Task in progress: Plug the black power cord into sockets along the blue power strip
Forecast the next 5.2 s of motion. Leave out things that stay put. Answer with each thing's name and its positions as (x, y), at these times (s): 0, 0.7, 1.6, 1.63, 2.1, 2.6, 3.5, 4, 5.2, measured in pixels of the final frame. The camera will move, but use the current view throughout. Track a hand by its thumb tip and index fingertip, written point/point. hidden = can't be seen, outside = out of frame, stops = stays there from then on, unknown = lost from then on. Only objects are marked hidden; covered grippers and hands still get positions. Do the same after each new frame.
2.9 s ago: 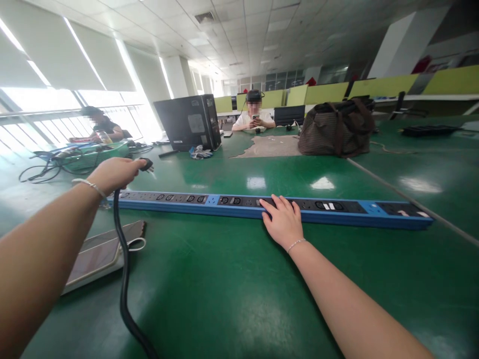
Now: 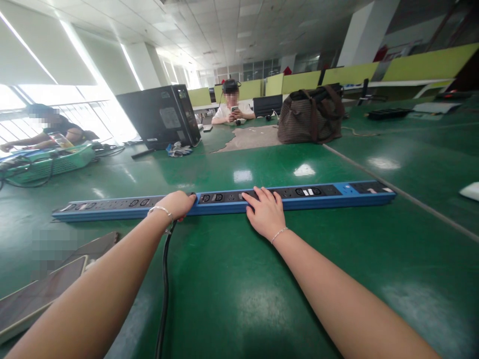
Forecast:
black power cord: (165, 269) (168, 261) (177, 262) (177, 262) (179, 262) (165, 256) (231, 265) (232, 267) (234, 267)
left hand: (199, 196)/(191, 209) (186, 207)/(187, 197) stops
right hand: (249, 207)/(243, 196) (223, 221)/(217, 220) (188, 200)/(181, 209) (188, 200)/(181, 209) (189, 201)/(182, 213) (172, 188)/(168, 208) (232, 195)/(230, 204) stops

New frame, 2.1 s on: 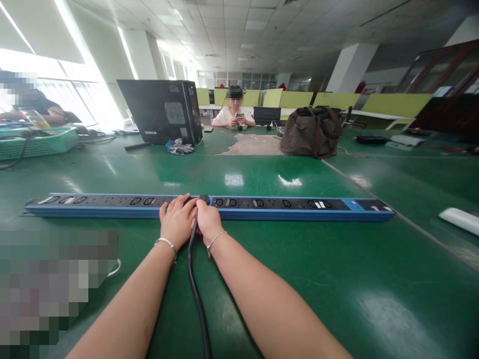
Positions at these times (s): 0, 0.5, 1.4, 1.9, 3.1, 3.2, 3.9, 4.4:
black power cord: (190, 271) (188, 266) (252, 276) (253, 279) (255, 279) (255, 279) (253, 276) (304, 276)
right hand: (198, 203)/(193, 216) (192, 189)/(187, 211) (246, 201)/(246, 210) (245, 203)/(244, 213) (245, 201)/(244, 210) (244, 201)/(245, 211) (245, 202)/(243, 214) (288, 184)/(291, 198)

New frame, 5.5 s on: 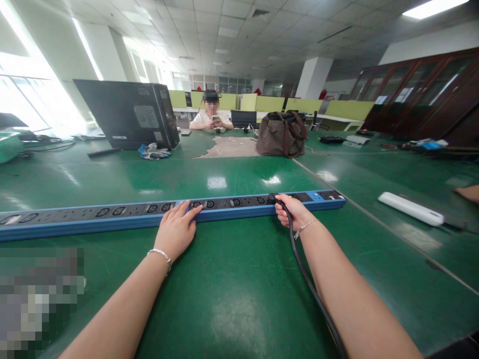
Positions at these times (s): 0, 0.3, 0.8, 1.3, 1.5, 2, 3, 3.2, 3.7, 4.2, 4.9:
black power cord: (301, 267) (300, 269) (299, 267) (316, 264) (334, 270) (343, 262) (344, 266) (343, 265) (341, 261) (350, 266) (361, 262)
right hand: (275, 197)/(282, 206) (276, 197)/(281, 206) (277, 197)/(279, 207) (302, 181)/(301, 193) (315, 190)/(316, 199) (314, 194)/(318, 201) (311, 195)/(310, 201) (312, 195)/(309, 200) (328, 185)/(325, 195) (330, 195)/(328, 199) (322, 194)/(325, 201)

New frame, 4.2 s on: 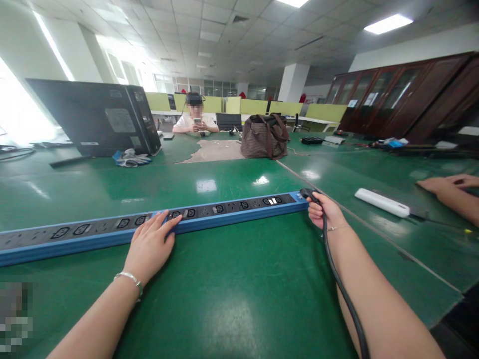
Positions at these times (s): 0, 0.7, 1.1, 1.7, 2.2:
black power cord: (332, 264) (343, 259) (343, 259) (342, 256) (341, 245)

